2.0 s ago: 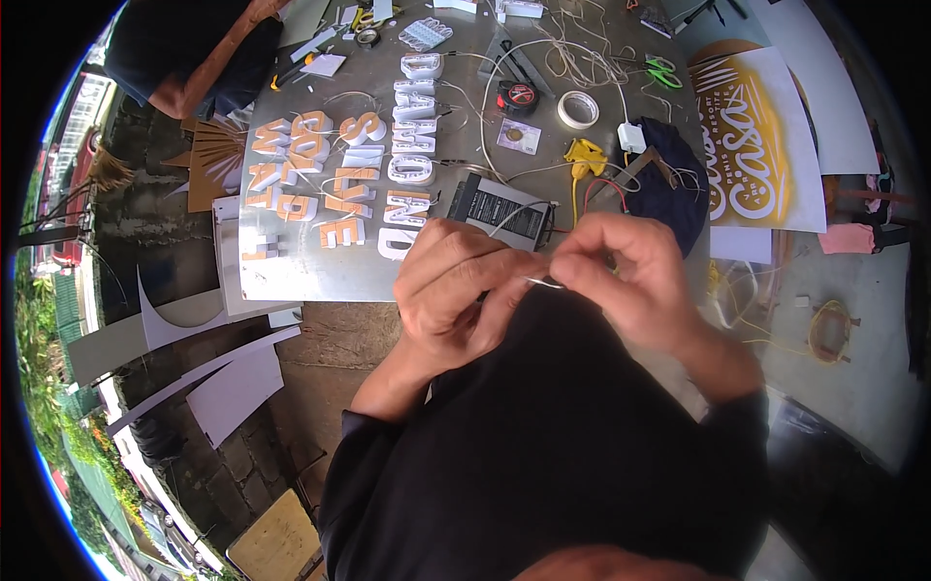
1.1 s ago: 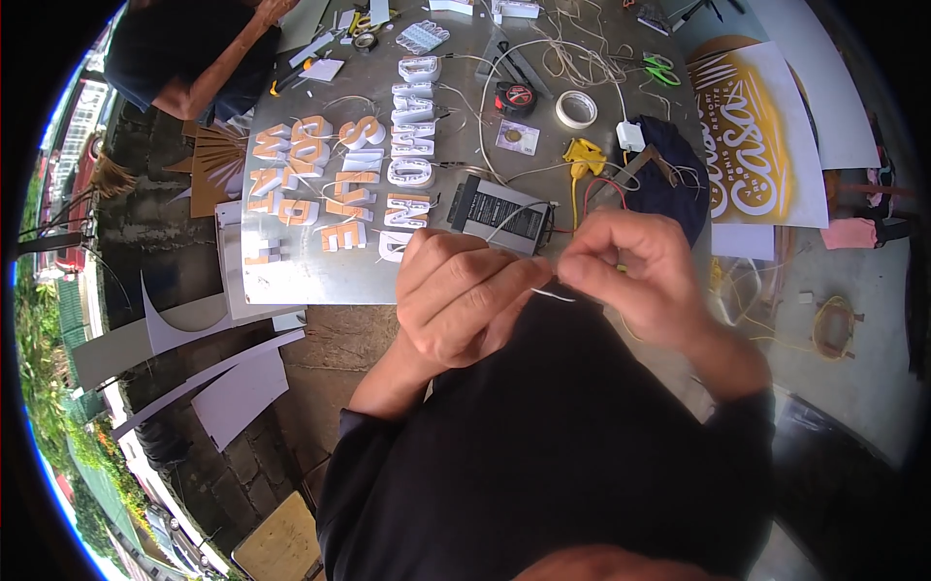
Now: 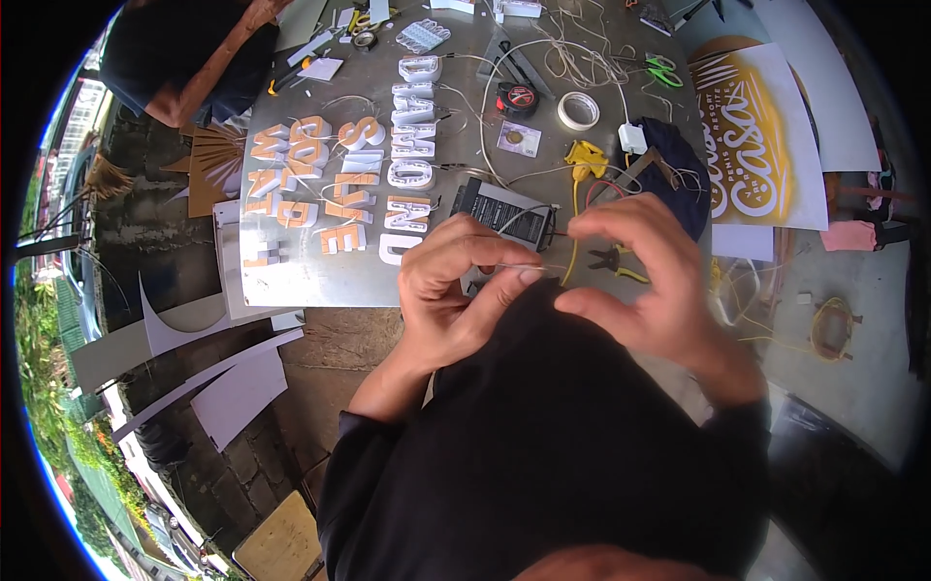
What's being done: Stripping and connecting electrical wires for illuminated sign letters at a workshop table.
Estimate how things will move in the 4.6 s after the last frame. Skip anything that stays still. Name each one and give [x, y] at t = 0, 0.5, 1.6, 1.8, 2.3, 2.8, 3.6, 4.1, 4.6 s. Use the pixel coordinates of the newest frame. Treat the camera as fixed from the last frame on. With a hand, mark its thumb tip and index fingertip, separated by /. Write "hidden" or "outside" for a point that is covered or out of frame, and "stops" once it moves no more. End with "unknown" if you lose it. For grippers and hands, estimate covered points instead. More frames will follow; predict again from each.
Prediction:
short white wire: [524, 266] [531, 264] [340, 308] [309, 286] [263, 236] [249, 222] [267, 208] stops
left hand: [533, 272]/[531, 260] [534, 269]/[536, 257] [322, 290]/[304, 273] [285, 267]/[270, 256] [252, 229]/[243, 228] [250, 217]/[248, 216] [265, 208]/[264, 209] stops
right hand: [565, 272]/[568, 258] [565, 252]/[573, 252] [569, 250]/[574, 238] [574, 234]/[583, 225] [542, 228]/[551, 216] [521, 223]/[526, 208] stops

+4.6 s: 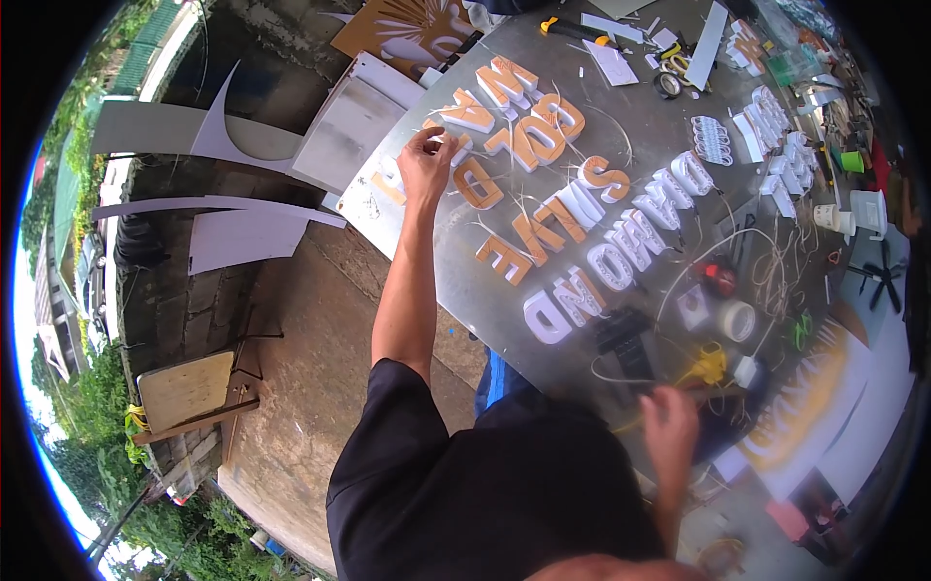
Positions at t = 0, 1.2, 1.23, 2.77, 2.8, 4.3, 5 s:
short white wire: hidden hidden hidden [738, 406] [736, 402] [708, 508] [701, 530]
left hand: [453, 138]/[440, 130] [560, 394]/[554, 391] [565, 403]/[560, 401] [635, 424]/[632, 428] [635, 424]/[631, 428] [718, 483]/[723, 480] [706, 514]/[712, 511]
right hand: [649, 400]/[660, 395] outside/[770, 571] outside/[770, 571] [735, 412]/[740, 412] [733, 411]/[737, 411] [724, 498]/[735, 498] [711, 527]/[721, 531]

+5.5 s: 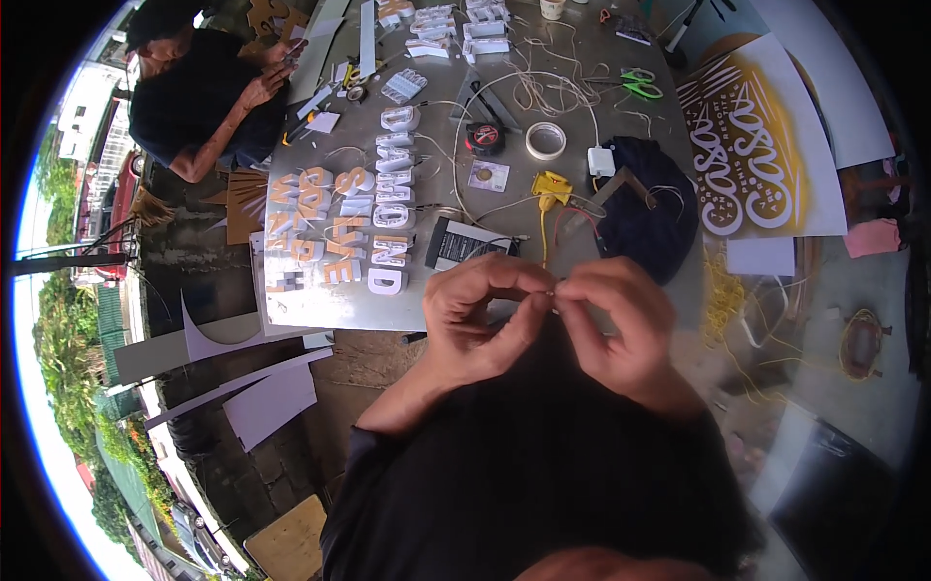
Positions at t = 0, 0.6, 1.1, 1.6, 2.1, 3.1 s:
short white wire: [554, 298] [520, 320] [554, 329] [573, 324] [555, 329] [537, 339]
left hand: [538, 297]/[538, 283] [510, 324]/[509, 313] [542, 331]/[542, 317] [556, 330]/[556, 320] [549, 329]/[547, 319] [524, 340]/[527, 332]
right hand: [565, 293]/[567, 285] [536, 324]/[542, 317] [556, 335]/[567, 321] [574, 332]/[577, 321] [568, 322]/[569, 316] [544, 337]/[538, 331]

